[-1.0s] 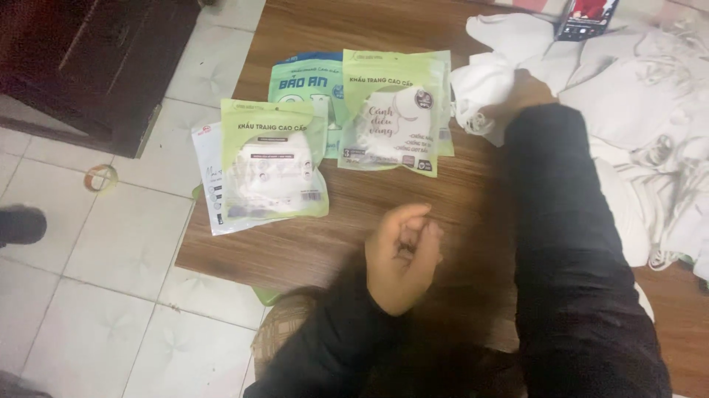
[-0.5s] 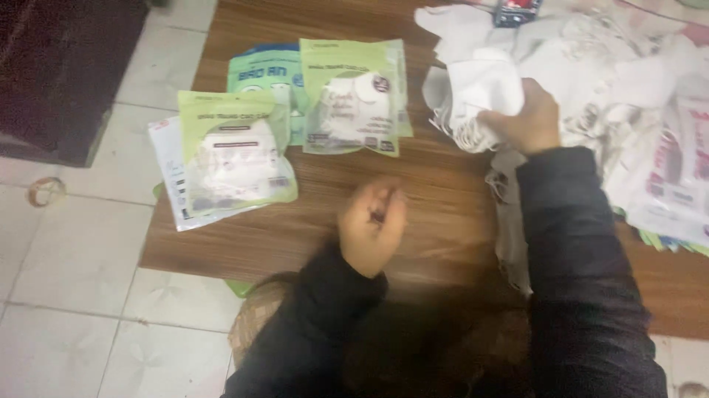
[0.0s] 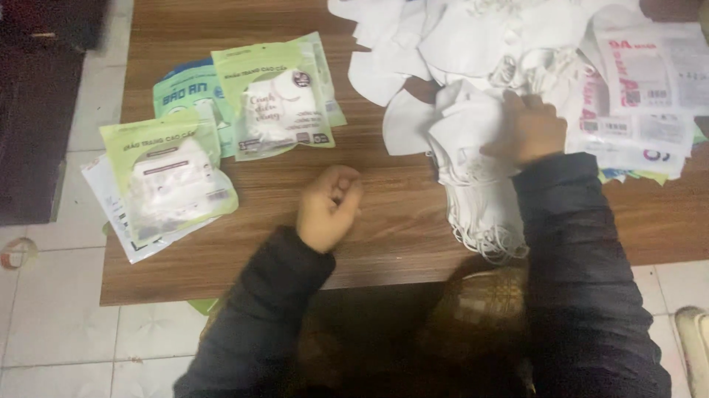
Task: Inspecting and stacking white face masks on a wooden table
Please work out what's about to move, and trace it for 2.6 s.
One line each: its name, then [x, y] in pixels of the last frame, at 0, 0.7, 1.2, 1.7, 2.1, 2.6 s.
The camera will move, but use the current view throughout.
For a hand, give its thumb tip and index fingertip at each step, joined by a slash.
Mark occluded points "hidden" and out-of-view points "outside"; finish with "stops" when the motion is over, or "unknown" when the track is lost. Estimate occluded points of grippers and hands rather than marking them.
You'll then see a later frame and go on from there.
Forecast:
stack of white face masks: [470, 135] [440, 131] stops
folded white face mask: hidden [465, 129] [376, 190] [360, 191] stops
left hand: [358, 186]/[358, 179] [352, 185]/[352, 182] [349, 173]/[351, 159] [341, 172]/[347, 168] [341, 170]/[349, 168] [339, 172]/[350, 173]
right hand: [480, 149]/[506, 96] [470, 132]/[471, 119] [387, 171]/[382, 169] [457, 140]/[453, 112] [456, 143]/[456, 121] [444, 125]/[445, 120]

